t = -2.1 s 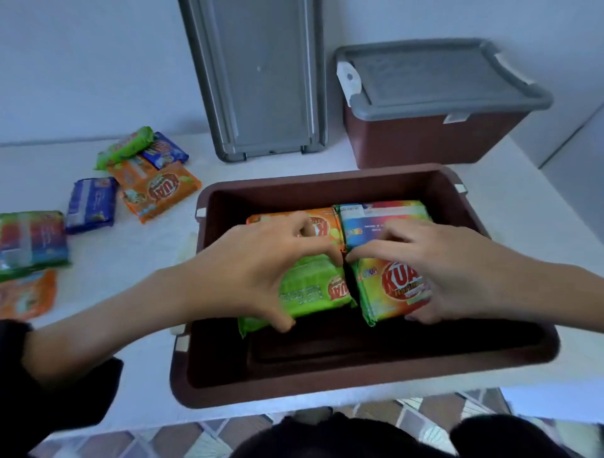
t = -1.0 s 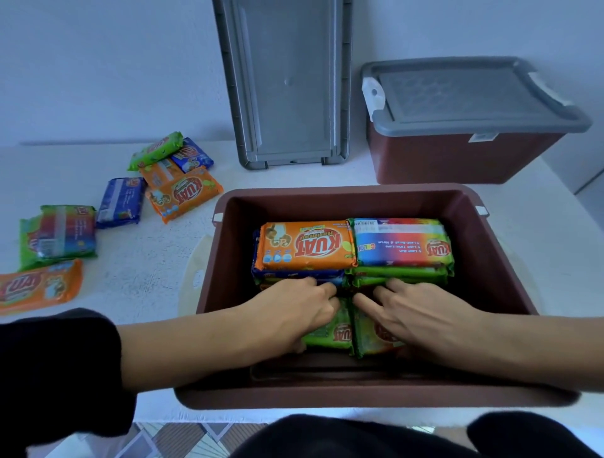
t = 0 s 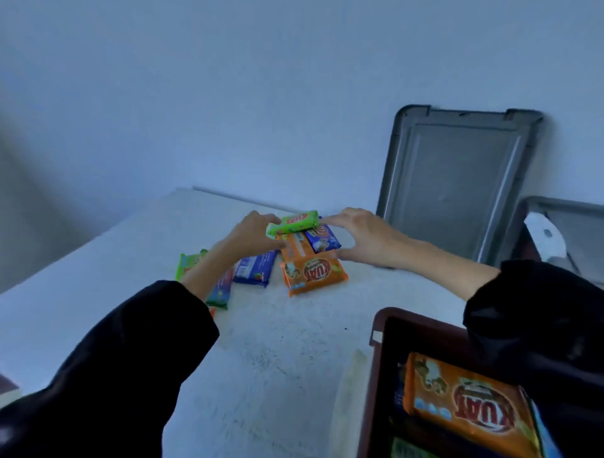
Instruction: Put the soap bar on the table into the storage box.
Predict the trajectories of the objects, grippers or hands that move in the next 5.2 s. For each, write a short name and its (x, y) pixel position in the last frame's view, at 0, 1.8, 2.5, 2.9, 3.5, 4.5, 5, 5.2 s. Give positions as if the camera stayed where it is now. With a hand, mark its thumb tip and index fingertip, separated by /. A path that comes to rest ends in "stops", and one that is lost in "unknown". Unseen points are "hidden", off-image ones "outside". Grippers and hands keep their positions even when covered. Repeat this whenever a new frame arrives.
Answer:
blue soap bar: (256, 265) outside outside outside stops
orange soap bar: (314, 273) outside outside outside stops
rainbow soap bar: (220, 286) (220, 286) (220, 286) (220, 286) (220, 286) (228, 282) (252, 257) (296, 246)
green soap bar: (293, 223) (293, 223) (293, 223) (293, 223) (293, 223) (302, 235) (324, 226) (380, 226)
left hand: (287, 243)/(281, 221) outside outside outside (276, 213)/(273, 200) (251, 285)/(252, 248) (267, 259)/(271, 220) (318, 258)/(333, 214)
right hand: (326, 253)/(313, 219) outside outside outside (334, 219)/(330, 191) (298, 251)/(297, 219) (319, 242)/(304, 206) (371, 246)/(349, 197)

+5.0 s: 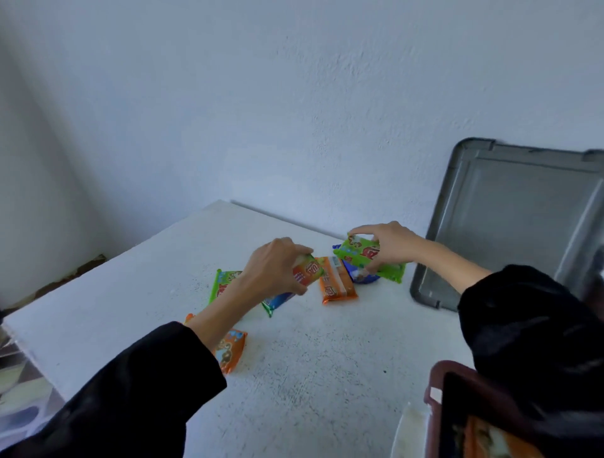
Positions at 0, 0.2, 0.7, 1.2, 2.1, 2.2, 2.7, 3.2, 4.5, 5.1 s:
rainbow soap bar: (293, 283) (347, 281) outside outside outside outside hidden hidden hidden hidden
green soap bar: (369, 257) (440, 267) outside outside outside hidden hidden hidden hidden hidden
green soap bar: (226, 284) (226, 284) (226, 284) (226, 284) (226, 284) (226, 284) (235, 295) (248, 299) outside outside
orange soap bar: (335, 280) (335, 280) (335, 280) (335, 280) (335, 280) (335, 280) (333, 279) (332, 304) outside outside
left hand: (308, 286)/(314, 245) (368, 296)/(385, 249) outside outside (383, 338)/(378, 316) (317, 296)/(317, 282) (253, 293)/(230, 270) (261, 304)/(263, 273) outside outside
right hand: (362, 273)/(348, 233) (428, 289)/(403, 232) outside outside (462, 354)/(434, 300) (405, 316)/(384, 272) (313, 286)/(318, 257) (324, 312)/(308, 280) outside outside

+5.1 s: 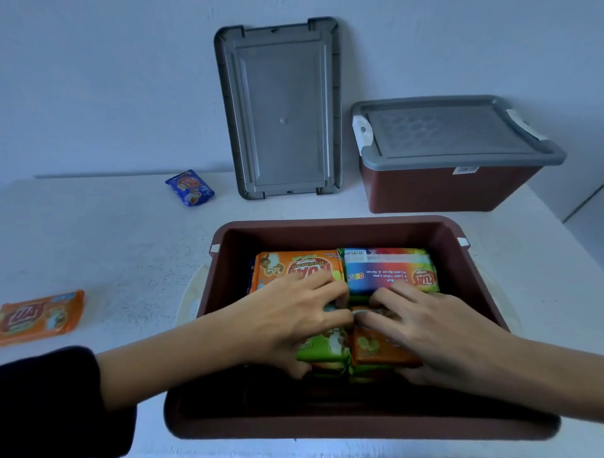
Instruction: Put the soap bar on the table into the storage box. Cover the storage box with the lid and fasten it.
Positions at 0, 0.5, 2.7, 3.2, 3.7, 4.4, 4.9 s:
green soap bar: (311, 345) (292, 343) (292, 343) hidden hidden hidden hidden
orange soap bar: (389, 345) (405, 354) stops
orange soap bar: (38, 317) (38, 317) hidden hidden (304, 330) stops
blue soap bar: (190, 188) (190, 188) hidden hidden (412, 325) stops
gray plastic lid: (282, 115) (282, 115) (282, 115) (282, 115) (282, 115) (284, 121) (291, 102)
left hand: (307, 389)/(343, 322) (239, 244)/(250, 225) unknown
right hand: (418, 422)/(371, 331) (276, 244)/(252, 209) unknown

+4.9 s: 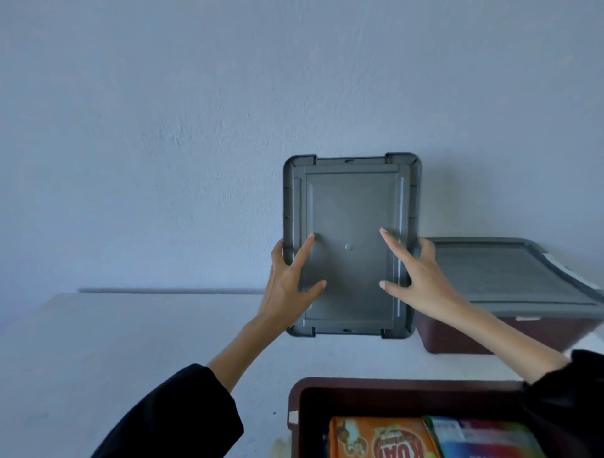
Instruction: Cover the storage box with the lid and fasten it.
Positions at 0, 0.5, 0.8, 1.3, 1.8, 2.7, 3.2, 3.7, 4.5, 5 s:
gray plastic lid: (350, 246) (423, 262) (460, 318) outside outside outside (436, 454) (436, 456) outside (437, 456)
left hand: (324, 280)/(311, 232) (373, 267)/(319, 222) (339, 353)/(386, 322) outside/(405, 452) outside outside/(402, 378) outside/(399, 365) outside/(409, 379) outside/(408, 378) outside/(404, 378)
right hand: (378, 282)/(382, 225) (495, 326)/(562, 231) outside outside outside outside/(523, 398) outside/(491, 390) (582, 416)/(584, 379) outside/(507, 410) (528, 419)/(517, 360)

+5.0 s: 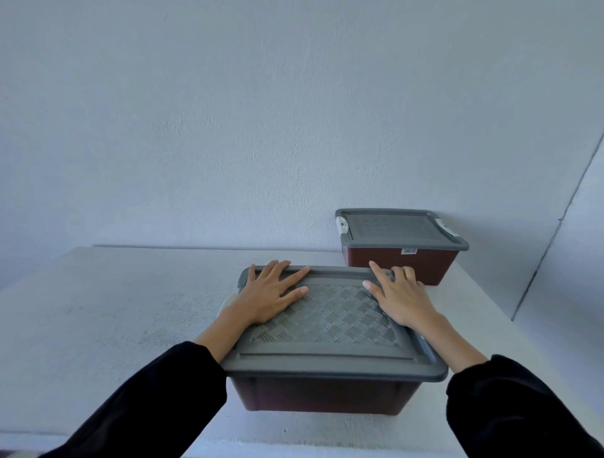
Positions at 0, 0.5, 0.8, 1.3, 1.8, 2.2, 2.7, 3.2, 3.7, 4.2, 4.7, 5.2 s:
gray plastic lid: (330, 316) (325, 315) (326, 316) (326, 317) (325, 317) (300, 315) (277, 312) (273, 312) (267, 313) (266, 317) (271, 291) (271, 248)
brown storage box: (326, 378) (326, 378) (326, 378) (326, 378) (325, 380) (299, 377) (271, 374) (265, 375) (259, 386) (261, 389) (268, 350) (269, 290)
left hand: (308, 290)/(308, 263) (270, 288)/(240, 267) (264, 261)/(236, 260) (284, 274)/(266, 252) (283, 287)/(271, 262) (255, 289)/(246, 267) (228, 285)/(223, 262) (233, 297)/(237, 273) (255, 329)/(266, 313) (262, 386)/(254, 331) (262, 357)/(263, 295) (265, 300)/(265, 257)
right hand: (368, 279)/(375, 257) (360, 283)/(360, 261) (362, 282)/(359, 262) (368, 274)/(368, 258) (372, 298)/(372, 274) (344, 301)/(349, 277) (317, 298)/(326, 274) (310, 309)/(308, 287) (279, 332)/(273, 315) (274, 399)/(278, 333) (282, 380)/(281, 316) (276, 315)/(278, 269)

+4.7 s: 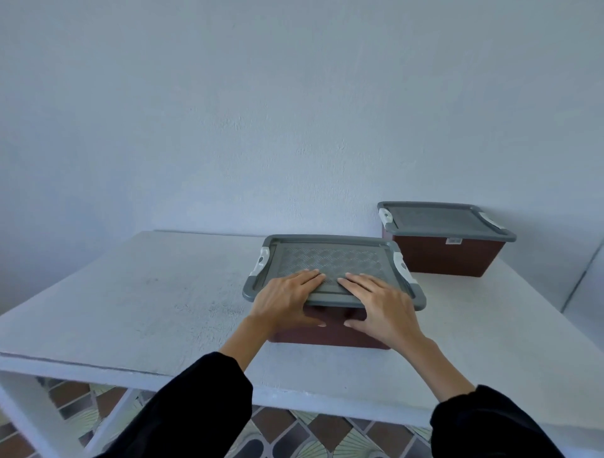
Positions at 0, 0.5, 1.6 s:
gray plastic lid: (332, 266) (325, 232) (323, 210)
brown storage box: (332, 316) (324, 273) (321, 243)
left hand: (326, 322)/(325, 270) (320, 278)/(318, 241) (322, 244)/(320, 212)
right hand: (343, 343)/(341, 289) (330, 292)/(331, 252) (325, 245)/(326, 214)

